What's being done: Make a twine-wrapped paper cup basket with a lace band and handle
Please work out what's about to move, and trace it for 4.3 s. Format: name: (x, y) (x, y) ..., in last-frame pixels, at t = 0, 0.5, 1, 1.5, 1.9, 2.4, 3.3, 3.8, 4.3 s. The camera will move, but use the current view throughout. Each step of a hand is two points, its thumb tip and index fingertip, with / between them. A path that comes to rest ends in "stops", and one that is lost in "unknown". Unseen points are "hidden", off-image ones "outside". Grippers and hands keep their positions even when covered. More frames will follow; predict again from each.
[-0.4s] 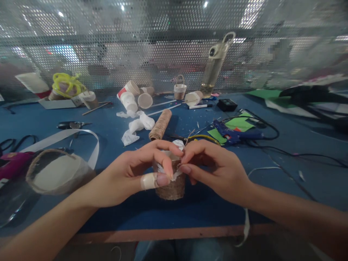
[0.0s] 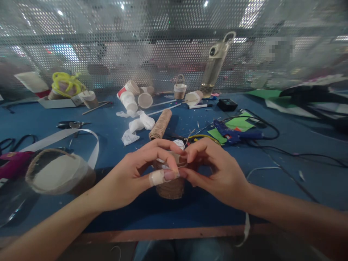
twine-wrapped paper cup: (170, 181) (169, 181) (168, 181) (167, 180) (163, 179) (170, 199) (170, 191) (167, 189) (165, 192)
white lace piece: (173, 170) (172, 173) (171, 172) (171, 171) (170, 170) (178, 183) (171, 177) stops
left hand: (174, 172)/(176, 175) (173, 169)/(173, 172) (171, 168)/(171, 171) (173, 166)/(171, 170) (169, 164)/(170, 161) (162, 179)/(167, 175) (166, 167)/(162, 171) (175, 182)/(172, 186) (173, 180)/(174, 187)
right hand: (177, 171)/(189, 163) (177, 170)/(184, 168) (176, 171)/(179, 170) (172, 178)/(176, 169) (176, 173)/(180, 161) (193, 178)/(190, 173) (181, 173)/(184, 171) (178, 178)/(178, 174) (179, 176)/(179, 166)

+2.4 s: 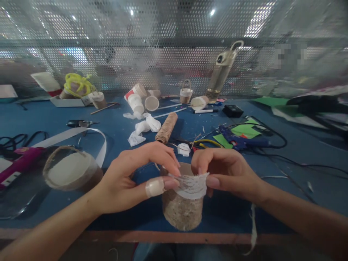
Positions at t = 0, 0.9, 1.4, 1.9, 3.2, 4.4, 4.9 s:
twine-wrapped paper cup: (183, 201) (180, 194) (177, 192) (175, 194) (170, 187) (183, 182) (182, 183)
white lace piece: (190, 186) (182, 180) (181, 180) (180, 181) (174, 171) (182, 168) (182, 169)
blue hot glue gun: (245, 141) (245, 141) (245, 141) (245, 141) (248, 131) (220, 141) (217, 142)
left hand: (175, 181)/(181, 177) (178, 170)/(172, 174) (186, 185)/(181, 189) (183, 183)/(184, 190) (175, 169)/(168, 177) (183, 169)/(178, 164) (181, 169)/(178, 171)
right hand: (205, 182)/(202, 177) (192, 176)/(193, 174) (188, 182)/(188, 177) (189, 179)/(190, 170) (241, 135)/(243, 132) (188, 165)/(196, 162) (188, 166)/(196, 165)

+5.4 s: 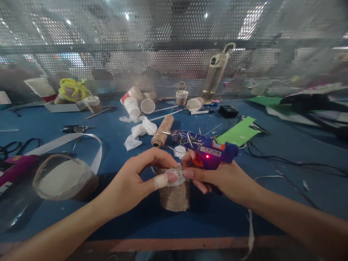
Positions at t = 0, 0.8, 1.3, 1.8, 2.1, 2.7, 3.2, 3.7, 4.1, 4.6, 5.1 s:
twine-wrapped paper cup: (175, 191) (175, 191) (175, 191) (175, 191) (175, 190) (165, 178) (162, 172) (163, 173) stops
white lace piece: (176, 177) (176, 176) (177, 175) (176, 177) (176, 176) (162, 159) (162, 155) (162, 158) stops
blue hot glue gun: (209, 149) (207, 148) (208, 148) (208, 148) (209, 148) (239, 176) (231, 176) (230, 181) (231, 180) (232, 181) (228, 181)
left hand: (175, 174)/(175, 171) (174, 181)/(166, 181) (174, 180)/(176, 180) (174, 178)/(179, 177) (171, 173)/(178, 174) (160, 153)/(163, 154) (153, 154)/(160, 151) (153, 157)/(162, 155) (155, 156)/(162, 155) stops
right hand: (179, 173)/(187, 169) (180, 174)/(188, 171) (180, 174)/(189, 172) (181, 174)/(190, 168) (180, 167)/(186, 167) (204, 175)/(220, 184) (204, 175)/(214, 182) (205, 183)/(216, 188) (205, 180)/(217, 186) (208, 178)/(218, 187) (204, 179)/(210, 184)

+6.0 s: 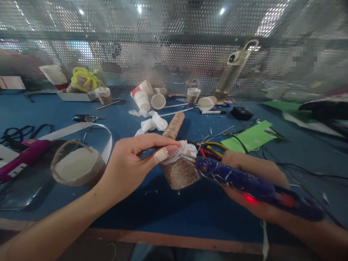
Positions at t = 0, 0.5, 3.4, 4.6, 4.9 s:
blue hot glue gun: (253, 184) (254, 183) (241, 185) (243, 188) (248, 189)
right hand: (221, 180)/(231, 184) (223, 180)/(234, 185) (230, 163)/(233, 178) (225, 173)/(230, 181) (230, 173)/(235, 182)

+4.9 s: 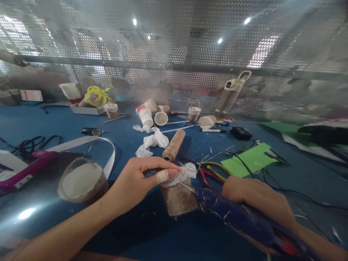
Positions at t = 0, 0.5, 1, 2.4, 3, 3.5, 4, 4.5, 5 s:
twine-wrapped paper cup: (179, 196) (185, 198) (186, 196) (184, 198) (184, 193) stops
white lace piece: (178, 177) (185, 181) (185, 178) (185, 183) (185, 180) stops
blue hot glue gun: (245, 220) (245, 221) (248, 218) hidden (251, 218) (245, 219) (247, 223) (244, 219) (249, 209)
left hand: (174, 170)/(180, 173) (181, 177)/(186, 176) (182, 183)/(181, 171) (183, 188)/(181, 174) (181, 186)/(179, 170) stops
right hand: (227, 201)/(232, 212) (229, 190)/(233, 210) (232, 192)/(235, 207) unknown

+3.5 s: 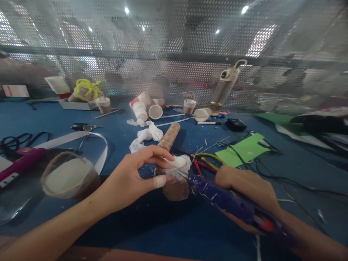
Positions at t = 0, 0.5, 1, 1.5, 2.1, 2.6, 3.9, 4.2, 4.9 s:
twine-wrapped paper cup: (175, 183) (177, 185) (177, 184) (176, 183) (189, 196) (184, 178) (181, 176) (187, 178) (174, 165)
white lace piece: (177, 170) (178, 171) (178, 170) (177, 169) (188, 176) (187, 157) (182, 162) (186, 161) (174, 150)
blue hot glue gun: (235, 204) (237, 208) (234, 205) (239, 195) (231, 167) (221, 151) (227, 152) (225, 152) (227, 177)
left hand: (171, 177)/(171, 161) (173, 177)/(170, 160) (174, 178)/(170, 161) (174, 177)/(170, 161) (175, 176)/(177, 159) (196, 199)/(184, 156) (179, 193)/(172, 153) (183, 193)/(179, 155) (179, 174)/(172, 144)
right hand: (219, 194)/(225, 197) (221, 184)/(226, 198) (220, 184)/(224, 195) (220, 186)/(227, 189) (204, 180)/(211, 178) (198, 162)/(203, 158) (201, 159)/(199, 155) (202, 160)/(205, 161) (211, 179)/(223, 181)

